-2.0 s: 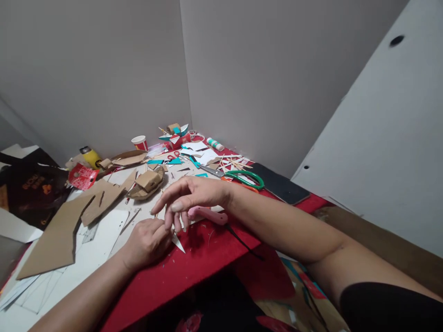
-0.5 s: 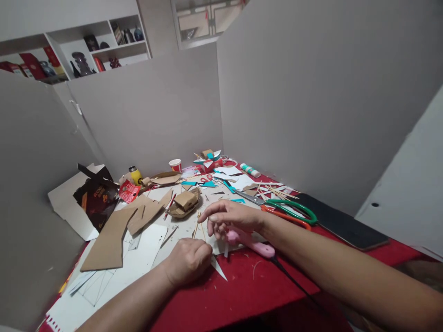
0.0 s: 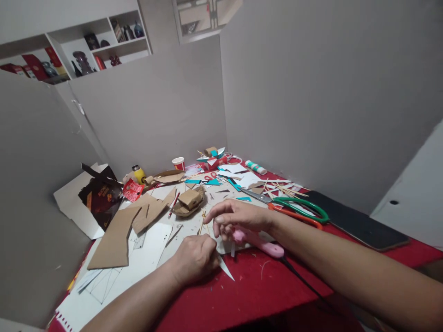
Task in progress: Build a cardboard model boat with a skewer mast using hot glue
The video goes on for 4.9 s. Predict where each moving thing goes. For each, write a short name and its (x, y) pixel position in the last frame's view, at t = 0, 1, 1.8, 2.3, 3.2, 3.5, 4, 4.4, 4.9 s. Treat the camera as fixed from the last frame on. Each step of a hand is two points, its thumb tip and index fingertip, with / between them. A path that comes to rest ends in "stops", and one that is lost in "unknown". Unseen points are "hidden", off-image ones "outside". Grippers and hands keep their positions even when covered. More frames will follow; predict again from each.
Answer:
pink hot glue gun: (249, 238) (249, 238) (249, 238) (249, 238) (249, 238) (249, 238) (247, 236) (252, 216) (270, 164)
left hand: (215, 250)/(213, 253) (213, 244)/(213, 254) (214, 247)/(219, 252) (216, 246)/(216, 254) (220, 249)/(216, 257) (220, 250)/(215, 258) (215, 248)/(213, 259) (213, 248)/(211, 258) (206, 244)/(207, 253)
right hand: (215, 223)/(205, 225) (219, 219)/(206, 221) (218, 216)/(208, 218) (219, 216)/(210, 217) (217, 213)/(210, 215) (239, 185)/(227, 187) (263, 252)/(261, 242) (266, 223)/(258, 221) (253, 177)/(251, 181)

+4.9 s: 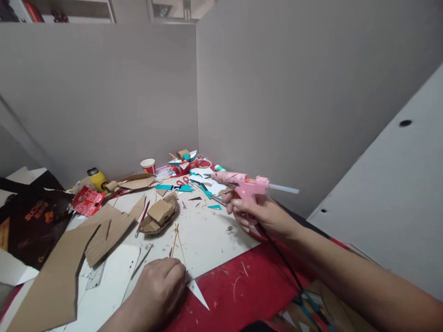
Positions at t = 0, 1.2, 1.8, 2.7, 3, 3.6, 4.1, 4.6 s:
pink hot glue gun: (246, 186) (214, 238) stops
scissors with green and orange handles: (221, 200) (221, 200) (221, 200) (221, 200) (221, 200) (221, 200) (242, 205) (248, 202)
small cardboard piece: hidden (161, 191) (183, 193) (205, 228) (205, 227) (198, 225) (190, 222) (187, 218)
left hand: (180, 275)/(181, 287) (164, 190)/(163, 187) (176, 196)/(182, 195) (203, 226)/(199, 232) (203, 224)/(198, 233) (198, 223)/(193, 227) (197, 222)/(186, 218) (189, 216)/(186, 216)
right hand: (230, 201)/(226, 202) (225, 243)/(220, 236) (217, 209)/(213, 220) (205, 224)/(205, 229) (206, 220)/(205, 229) (204, 220)/(205, 228) (254, 214)/(254, 214) (245, 210)/(254, 214)

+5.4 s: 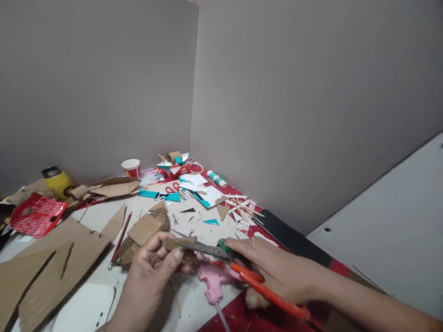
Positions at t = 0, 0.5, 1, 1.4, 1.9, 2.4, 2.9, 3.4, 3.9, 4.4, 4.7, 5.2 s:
scissors with green and orange handles: (232, 260) (239, 267) (246, 240) (240, 245) (221, 252) (221, 257) (224, 262) (234, 252) (232, 253) (220, 250) (223, 254) (234, 221)
small cardboard piece: (182, 247) (183, 249) (151, 222) (140, 216) (162, 230) (166, 237) (173, 236) (159, 224) (155, 225) (163, 231) (165, 232) (159, 225)
left hand: (189, 247)/(181, 242) (189, 252)/(185, 248) (155, 222)/(148, 218) (140, 218)/(127, 207) (166, 234)/(153, 233) (170, 239)/(161, 234) (178, 243)/(167, 239) (165, 231)/(154, 225) (154, 223)/(143, 204) (175, 241)/(155, 231) (178, 242)/(159, 232) (161, 228)/(148, 221)
right hand: (240, 304)/(228, 264) (237, 290)/(246, 278) (238, 252)/(253, 255) (232, 266)/(237, 250) (214, 279)/(219, 254) (219, 287)/(227, 267) (221, 281)/(234, 269) (230, 270)/(245, 266) (227, 276)/(239, 265) (215, 277)/(221, 259) (217, 275)/(223, 261) (232, 230)/(240, 232)

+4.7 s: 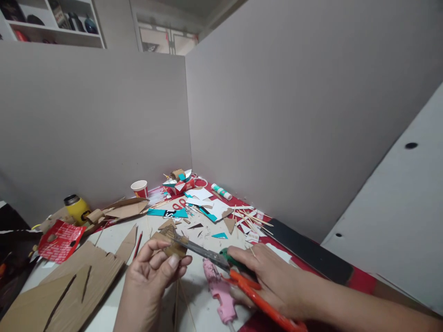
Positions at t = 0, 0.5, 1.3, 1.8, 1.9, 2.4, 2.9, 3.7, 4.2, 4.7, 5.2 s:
pink hot glue gun: (221, 291) (221, 291) (227, 291) (237, 242) (224, 249) (208, 268) stops
scissors with green and orange handles: (232, 267) (241, 235) (246, 239) stops
small cardboard piece: (174, 246) (168, 241) (154, 266) (173, 286) (173, 289) (172, 282) (178, 284) stops
left hand: (185, 254)/(169, 247) (170, 243)/(159, 238) (160, 268)/(146, 261) (171, 284)/(161, 286) (171, 284)/(159, 288) (170, 278)/(155, 276) (174, 278)/(156, 267) stops
right hand: (226, 288)/(233, 275) (240, 244)/(249, 245) (254, 296)/(233, 287) (234, 255)/(231, 266) (221, 259)/(214, 264) (207, 278)/(211, 287) (202, 277)/(207, 288) (200, 273)/(202, 282) (199, 270)/(202, 280) (197, 274)/(202, 283) (200, 272)/(203, 282)

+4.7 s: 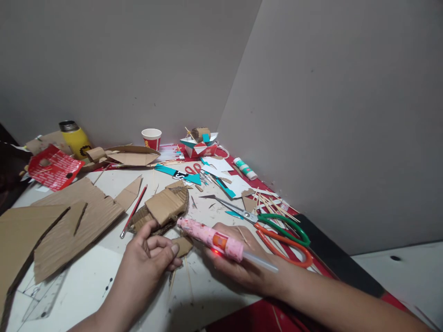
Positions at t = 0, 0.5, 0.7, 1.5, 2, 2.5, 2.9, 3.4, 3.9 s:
pink hot glue gun: (217, 243) (220, 241) (232, 227) (216, 249) stops
small cardboard piece: (181, 246) (181, 246) (179, 244) (182, 239) (176, 224) (175, 221) (174, 221) (183, 221) (176, 227)
left hand: (182, 242)/(160, 223) (181, 241)/(158, 221) (177, 240)/(155, 219) (180, 243)/(158, 224) (168, 219)/(167, 228) (169, 218)/(167, 228) (168, 218)/(167, 230) (169, 217)/(165, 227) (169, 218)/(167, 229)
right hand: (210, 249)/(211, 257) (217, 249)/(214, 257) (230, 235)/(229, 238) (182, 243)/(197, 254) (178, 225)/(189, 236) (179, 221)/(189, 233) (178, 219)/(186, 228) (186, 226)/(191, 224) (180, 229)/(184, 224)

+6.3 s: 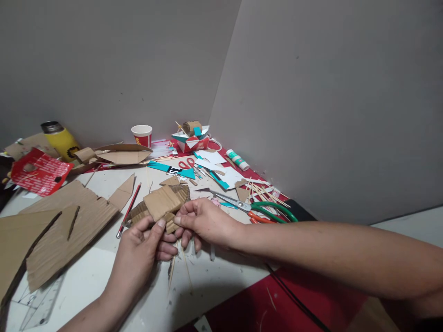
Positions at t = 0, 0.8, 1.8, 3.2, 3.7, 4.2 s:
pink hot glue gun: (215, 205) hidden (223, 223) (291, 194) (299, 190) (262, 197)
small cardboard piece: (170, 222) (172, 224) (172, 220) (158, 223) (146, 218) hidden
cardboard model boat: (162, 205) (162, 205) (165, 203) (166, 202) (167, 214) (150, 215)
left hand: (172, 219)/(168, 224) (166, 216)/(165, 227) (120, 209)/(114, 217) (153, 197)/(151, 189) (160, 189)/(162, 187) (161, 193)/(165, 197)
right hand: (173, 219)/(178, 223) (179, 218)/(180, 217) (246, 220)/(238, 216) (316, 208)/(295, 216) (309, 206)/(277, 211) (262, 209)/(243, 214)

